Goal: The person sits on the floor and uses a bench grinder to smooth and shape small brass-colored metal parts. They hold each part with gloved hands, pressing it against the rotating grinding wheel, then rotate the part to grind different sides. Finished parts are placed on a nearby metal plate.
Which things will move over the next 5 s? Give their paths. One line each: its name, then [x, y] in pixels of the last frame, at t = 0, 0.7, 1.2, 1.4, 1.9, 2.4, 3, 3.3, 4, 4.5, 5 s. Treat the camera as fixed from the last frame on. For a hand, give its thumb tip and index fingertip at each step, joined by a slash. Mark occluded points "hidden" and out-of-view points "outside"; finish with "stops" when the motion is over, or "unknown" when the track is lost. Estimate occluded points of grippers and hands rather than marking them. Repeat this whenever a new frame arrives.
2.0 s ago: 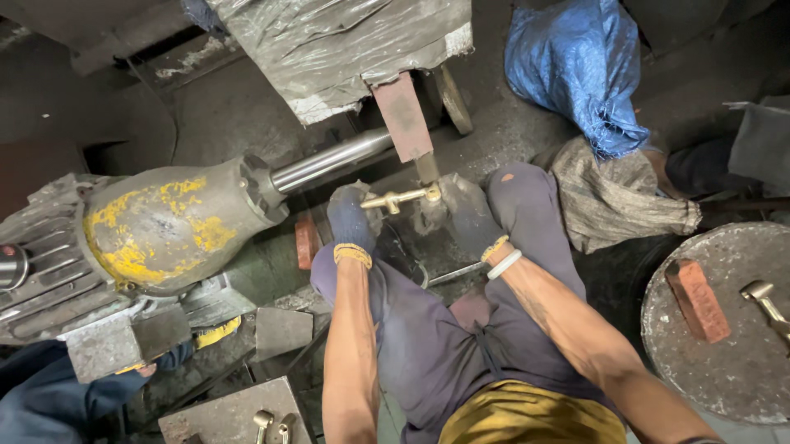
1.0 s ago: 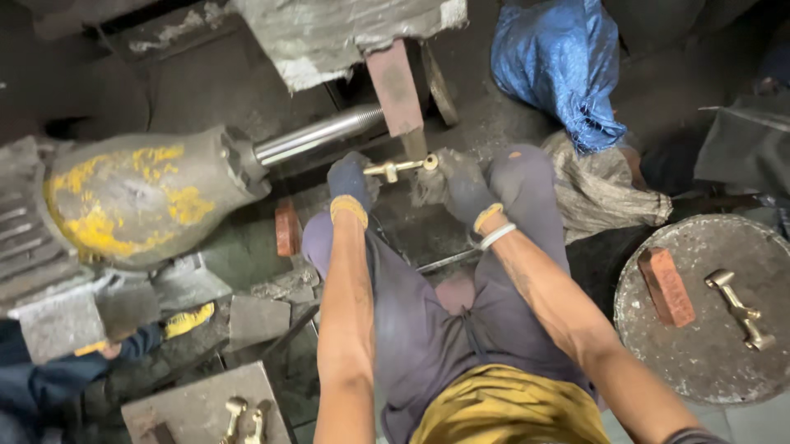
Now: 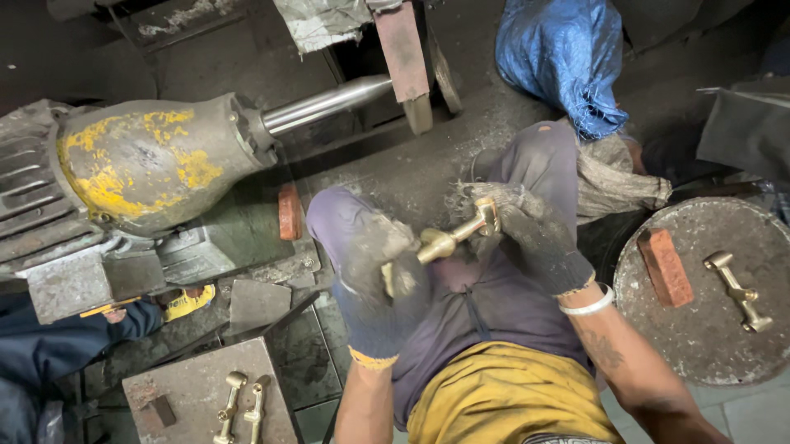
brass faucet fitting: [442, 244] [388, 142] [386, 142] [388, 144] [450, 231] [482, 252] [448, 194] [414, 159] [398, 156] [396, 149] [413, 141]
orange polishing compound bar: [665, 268] [665, 268] [665, 268] [665, 268] [665, 268] [665, 268] [665, 268] [654, 239] [455, 199] [432, 190] [515, 148]
left hand: [404, 248]/[399, 241] [351, 119]/[350, 122] [351, 122]/[349, 126] [355, 126]/[358, 133] [424, 232]/[411, 224] [497, 298]/[477, 257] [410, 186]/[417, 180] [384, 151]/[385, 156] [367, 155]/[367, 157] [367, 143]/[367, 148] [383, 139]/[381, 140]
right hand: [504, 218]/[491, 200] [436, 138]/[422, 141] [433, 140]/[424, 144] [436, 143]/[427, 146] [508, 218]/[482, 201] [508, 231]/[495, 219] [604, 220]/[625, 209] [658, 230]/[675, 222] [450, 187]/[447, 179] [416, 174]/[412, 170] [525, 148]/[527, 143]

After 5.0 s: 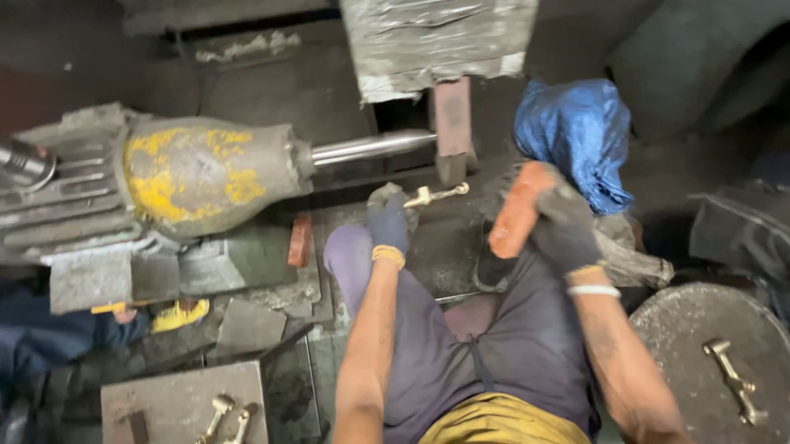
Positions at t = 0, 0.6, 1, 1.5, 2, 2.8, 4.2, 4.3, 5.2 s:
brass faucet fitting: [430, 196] [419, 232] [437, 239] [409, 205] stops
orange polishing compound bar: [520, 210] [649, 340] stops
left hand: [400, 192]/[399, 193] [428, 210]/[425, 206] [424, 225]/[418, 211] [379, 221]/[367, 197] [391, 202]/[378, 189] [383, 200]/[374, 190] [385, 193]/[384, 190] [387, 192]/[385, 190] [389, 193]/[385, 199]
right hand: [534, 213]/[535, 209] [621, 289]/[635, 286] [514, 261]/[512, 225] [456, 206]/[447, 181] [455, 195]/[444, 182] [452, 195]/[442, 190] [454, 188]/[445, 194] [456, 187]/[447, 193] [450, 192]/[448, 211]

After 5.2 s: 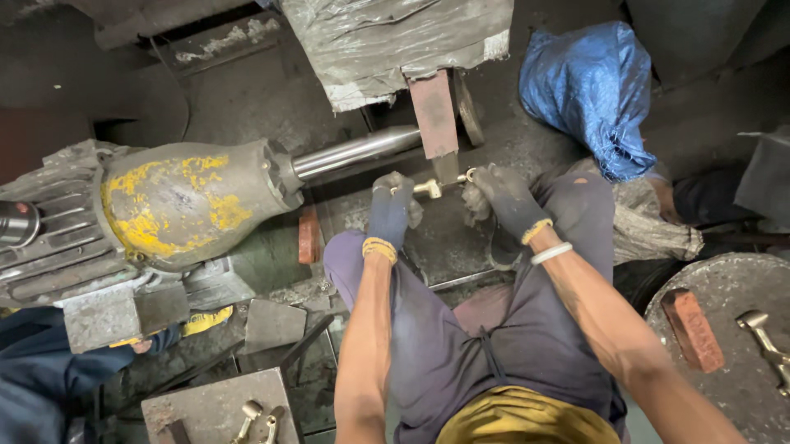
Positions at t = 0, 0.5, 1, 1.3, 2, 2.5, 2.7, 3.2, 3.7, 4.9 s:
brass faucet fitting: [433, 185] [430, 188] [432, 190] [432, 188] [436, 176] [439, 180] [436, 183] [429, 187] [425, 185] [521, 298]
left hand: [409, 179]/[405, 186] [405, 188]/[398, 183] [404, 184]/[402, 189] [404, 185]/[396, 179] [412, 169]/[410, 173] [415, 177]/[402, 166] [413, 174]/[410, 175] [404, 177]/[403, 187] [399, 177]/[394, 171] [517, 266]/[530, 236]
right hand: [475, 174]/[473, 194] [474, 178]/[477, 189] [474, 179]/[470, 181] [476, 178]/[466, 167] [477, 165]/[470, 172] [491, 169]/[481, 158] [483, 170]/[477, 180] [474, 171]/[464, 186] [473, 172]/[467, 181] [544, 378]/[534, 325]

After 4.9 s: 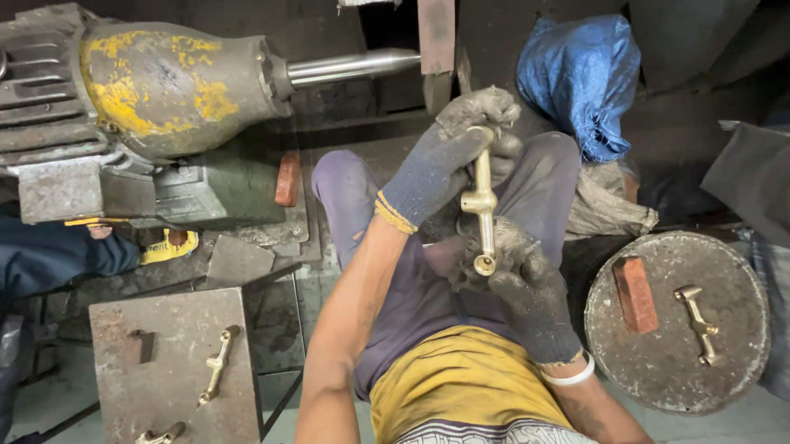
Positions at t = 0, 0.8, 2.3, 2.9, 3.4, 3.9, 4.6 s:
brass faucet fitting: [483, 197] [401, 189] [287, 202] [173, 329] stops
brass faucet fitting: [699, 324] [699, 324] [699, 324] [699, 324] [676, 337] [709, 311] [502, 212]
left hand: [482, 134]/[497, 116] [388, 123]/[397, 89] [236, 192]/[221, 174] [174, 317]/[157, 312] unknown
right hand: [493, 280]/[491, 237] [422, 263]/[414, 248] [454, 232]/[447, 220] [490, 233]/[515, 232] [670, 306]/[696, 295] [735, 287]/[745, 283] [568, 224]/[568, 189]

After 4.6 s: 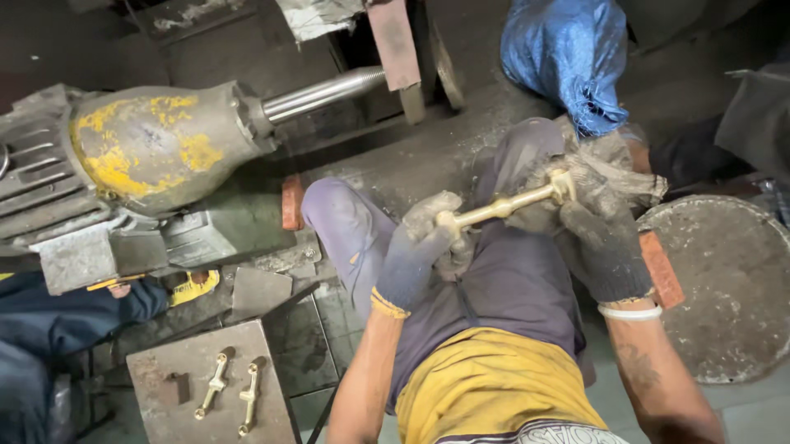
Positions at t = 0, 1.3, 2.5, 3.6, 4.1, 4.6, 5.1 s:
brass faucet fitting: [504, 206] [531, 181] [378, 119] [368, 126] [449, 138] [412, 113] [401, 91]
orange polishing compound bar: [660, 269] [660, 269] [433, 191] [506, 164] [644, 278] [630, 244] [630, 244]
left hand: [450, 225]/[454, 202] [424, 202]/[425, 190] [389, 156]/[391, 167] [388, 152]/[387, 159] [402, 172]/[403, 169] [382, 166]/[389, 154] [378, 139]/[387, 138]
right hand: [568, 213]/[563, 177] [576, 219]/[615, 166] [436, 193]/[445, 188] [526, 164]/[529, 146] [620, 224]/[655, 211] [464, 140]/[463, 145] [448, 114]/[445, 124]

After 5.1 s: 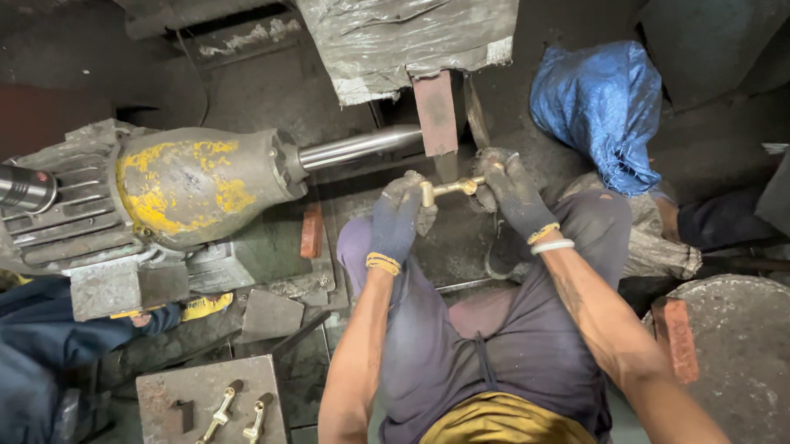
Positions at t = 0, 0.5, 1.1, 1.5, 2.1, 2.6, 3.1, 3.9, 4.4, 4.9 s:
left hand: [414, 184]/[423, 182] [421, 181]/[425, 177] [417, 180]/[426, 194] [420, 181]/[432, 201] [418, 183]/[430, 200] [426, 183]/[436, 199] [428, 188]/[425, 201] [416, 184]/[422, 188] stops
right hand: [489, 166]/[485, 176] [492, 166]/[486, 172] [487, 167]/[481, 176] [486, 165]/[483, 182] [481, 162]/[484, 181] [487, 184]/[485, 175] [499, 192]/[504, 168] [479, 180]/[484, 177] stops

